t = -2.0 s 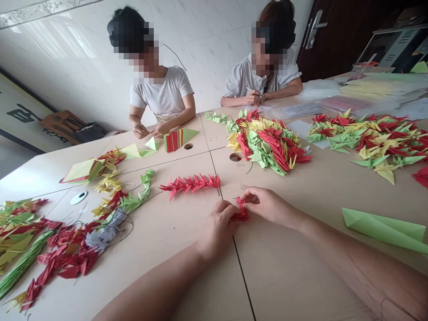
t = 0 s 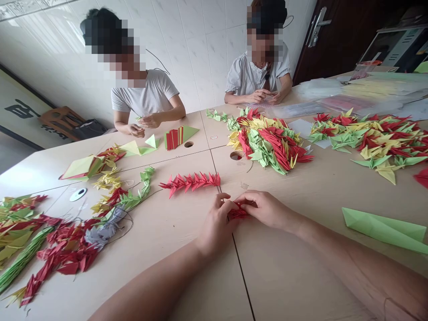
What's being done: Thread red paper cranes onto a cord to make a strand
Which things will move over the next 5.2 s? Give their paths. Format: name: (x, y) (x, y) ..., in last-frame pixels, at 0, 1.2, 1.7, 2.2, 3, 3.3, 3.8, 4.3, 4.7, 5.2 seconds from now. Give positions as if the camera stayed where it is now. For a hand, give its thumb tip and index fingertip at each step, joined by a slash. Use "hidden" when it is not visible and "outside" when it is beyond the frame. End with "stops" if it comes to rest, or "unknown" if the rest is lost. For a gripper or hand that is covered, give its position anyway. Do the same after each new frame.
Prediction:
red paper crane strand on cord: (238, 211) (240, 207) (238, 205) (239, 206) (237, 205) (236, 204) (238, 203) (241, 208) (236, 218) (213, 214)
left hand: (236, 217)/(239, 212) (235, 210)/(239, 203) (236, 211)/(233, 192) (239, 214)/(233, 191) (232, 212)/(229, 186) (231, 210)/(230, 189) (233, 211)/(231, 187) (236, 216)/(234, 188) (232, 231)/(233, 198) (204, 194)/(219, 206)
right hand: (242, 204)/(231, 206) (239, 209)/(228, 201) (240, 208)/(228, 199) (239, 208)/(226, 198) (238, 207)/(224, 198) (236, 206)/(225, 199) (236, 205)/(228, 200) (241, 210)/(234, 206) (233, 219)/(226, 215) (209, 217)/(204, 212)

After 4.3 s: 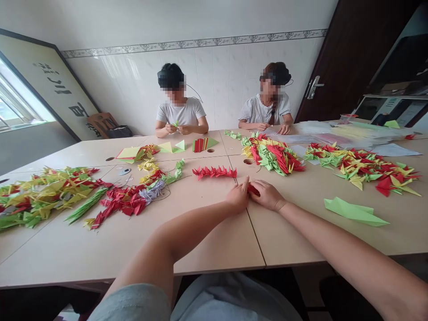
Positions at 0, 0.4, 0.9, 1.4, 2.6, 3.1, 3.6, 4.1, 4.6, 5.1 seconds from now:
red paper crane strand on cord: (252, 190) (249, 192) (233, 187) (231, 184) (223, 182) (228, 188) (232, 189) (233, 176) (231, 173) (230, 177)
left hand: (248, 195)/(248, 177) (245, 200)/(247, 182) (228, 174)/(237, 183) (231, 174)/(236, 180) (229, 175)/(230, 183) (235, 181)/(237, 189) (235, 181)/(240, 190) (233, 178)/(234, 181) (232, 174)/(234, 178) (226, 171)/(235, 176)
right hand: (252, 191)/(247, 188) (247, 192)/(242, 189) (231, 188)/(227, 185) (229, 184)/(222, 172) (228, 184)/(224, 175) (225, 192)/(217, 185) (227, 189)/(228, 191) (234, 175)/(234, 178) (232, 175)/(226, 170) (232, 173)/(227, 171)

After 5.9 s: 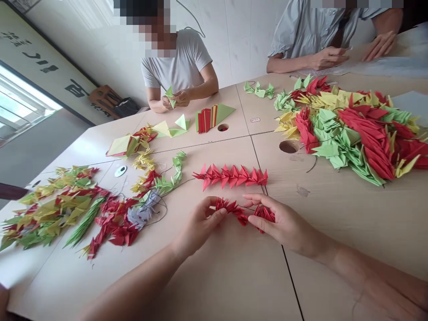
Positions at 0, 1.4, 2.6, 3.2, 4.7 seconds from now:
left hand: (229, 208)/(227, 206) (186, 200)/(184, 194) (177, 207)/(182, 189) (177, 206)/(187, 197) (217, 231)/(218, 211)
right hand: (248, 215)/(242, 197) (270, 202)/(268, 197) (286, 206)/(279, 200) (287, 206)/(279, 200) (283, 202)/(275, 200)

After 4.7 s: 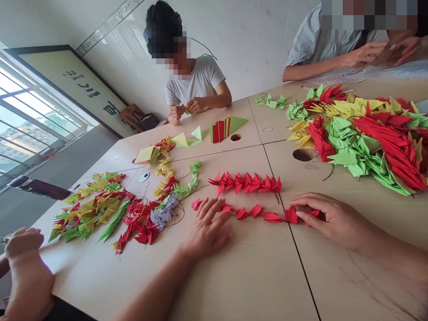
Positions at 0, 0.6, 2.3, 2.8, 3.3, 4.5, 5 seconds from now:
red paper crane strand on cord: (257, 212) (257, 210) (254, 207) (250, 209) (247, 211) (255, 212) (250, 211)
left hand: (232, 234)/(232, 214) (266, 240)/(261, 212) unknown
right hand: (298, 208)/(290, 206) (300, 210)/(289, 205) (305, 198)/(291, 192) (302, 227)/(283, 208) (298, 215)/(285, 208) (300, 214)/(289, 208) (299, 212)/(290, 208)

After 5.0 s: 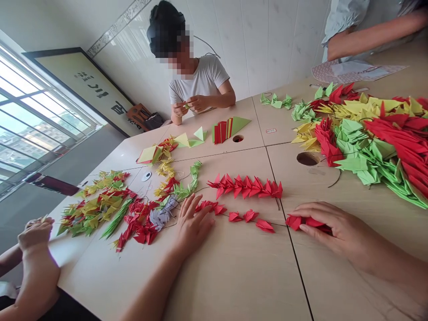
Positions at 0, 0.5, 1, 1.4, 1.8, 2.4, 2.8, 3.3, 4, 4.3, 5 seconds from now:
red paper crane strand on cord: (249, 217) (249, 216) (251, 218) (250, 212) (249, 209) (245, 207) (242, 203) stops
left hand: (210, 220)/(212, 207) (237, 244)/(239, 215) (261, 252)/(265, 221) (290, 259)/(295, 225) (297, 239)/(299, 214) (293, 229)/(294, 223) (288, 228)/(285, 218) (286, 228)/(283, 216) (291, 242)/(292, 214) (284, 234)/(290, 219) (276, 226)/(282, 231)
right hand: (300, 221)/(290, 216) (300, 220)/(290, 215) (300, 220)/(288, 215) (307, 225)/(286, 208) (318, 230)/(287, 203) (302, 230)/(287, 203) (297, 228)/(289, 222) (293, 229)/(281, 222) (301, 218)/(307, 233) (305, 212)/(309, 225) (303, 229)/(321, 245)

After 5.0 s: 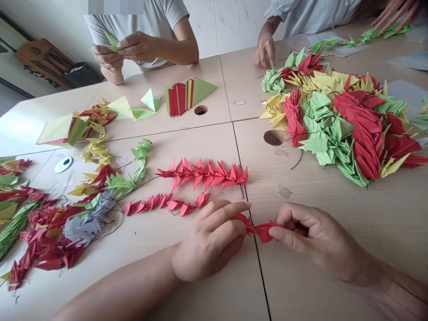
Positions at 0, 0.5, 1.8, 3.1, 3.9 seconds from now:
left hand: (239, 229)/(246, 236) (246, 234)/(255, 237) (257, 246)/(257, 235) (246, 238)/(246, 235) (243, 233)/(246, 234)
right hand: (268, 228)/(282, 240) (271, 214)/(285, 229) (264, 225)/(274, 237) (270, 227)/(279, 240) (269, 238)/(278, 241)

